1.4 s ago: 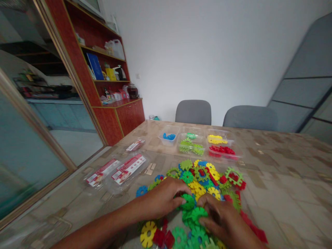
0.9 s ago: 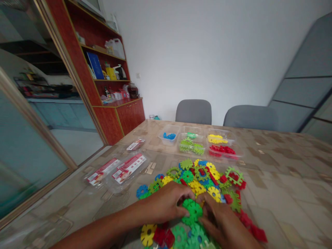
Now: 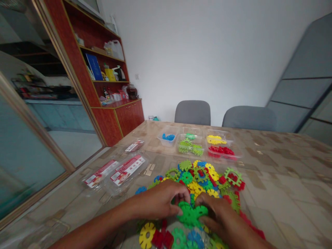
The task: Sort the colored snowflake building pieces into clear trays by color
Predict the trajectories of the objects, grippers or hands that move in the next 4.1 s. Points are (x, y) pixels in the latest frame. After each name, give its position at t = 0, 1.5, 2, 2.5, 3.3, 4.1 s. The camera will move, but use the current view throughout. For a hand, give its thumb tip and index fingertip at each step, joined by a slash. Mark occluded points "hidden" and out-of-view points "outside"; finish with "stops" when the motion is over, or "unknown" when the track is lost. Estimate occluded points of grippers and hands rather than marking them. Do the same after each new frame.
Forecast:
bunch of green snowflake pieces: (191, 214) (192, 208) (186, 138) (189, 135) stops
left hand: (178, 217)/(188, 209) (189, 220)/(190, 206) (188, 138)/(186, 136) (190, 122)/(188, 121) (162, 204)/(167, 193) (157, 211)/(161, 201)
right hand: (205, 223)/(197, 215) (207, 219)/(199, 205) unknown

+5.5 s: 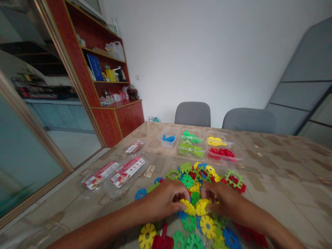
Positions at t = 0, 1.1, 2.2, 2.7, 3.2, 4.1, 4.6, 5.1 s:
bunch of yellow snowflake pieces: (197, 207) (220, 144) (220, 140) stops
left hand: (185, 210)/(189, 207) (180, 186)/(183, 183) outside (176, 234)/(185, 216) (137, 226)/(158, 196) (167, 232)/(172, 221) (176, 235)/(180, 221) (177, 227)/(180, 223)
right hand: (212, 210)/(208, 203) (218, 142)/(220, 144) unknown

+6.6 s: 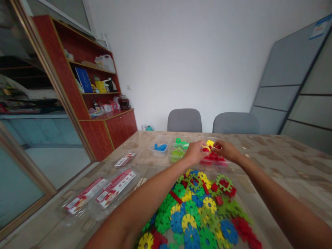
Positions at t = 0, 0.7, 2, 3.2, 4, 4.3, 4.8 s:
bunch of blue snowflake pieces: hidden outside outside (175, 227) (171, 208) outside outside
blue snowflake piece: (229, 231) (228, 231) (192, 239) hidden (228, 229) (226, 227) (225, 224)
left hand: (208, 153)/(208, 150) (169, 230)/(174, 228) outside (175, 241)/(181, 215) (171, 214)/(176, 209) outside outside
right hand: (211, 147)/(213, 148) (237, 234)/(230, 239) (203, 237)/(204, 239) outside/(200, 246) (235, 234)/(223, 230) (237, 237)/(218, 221) (232, 231)/(223, 229)

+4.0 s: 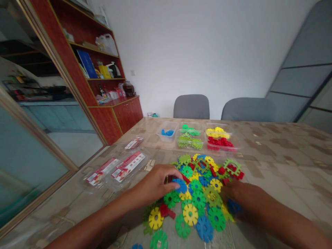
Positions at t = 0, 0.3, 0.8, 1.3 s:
bunch of blue snowflake pieces: (179, 185) (204, 233) (201, 231) (197, 203)
blue snowflake piece: (234, 206) (232, 204) (231, 201) (204, 200)
left hand: (179, 190)/(184, 187) outside/(213, 230) outside/(204, 224) (194, 212)/(194, 199)
right hand: (240, 210)/(227, 206) (242, 213)/(223, 199) (237, 208)/(229, 206) (205, 201)/(204, 200)

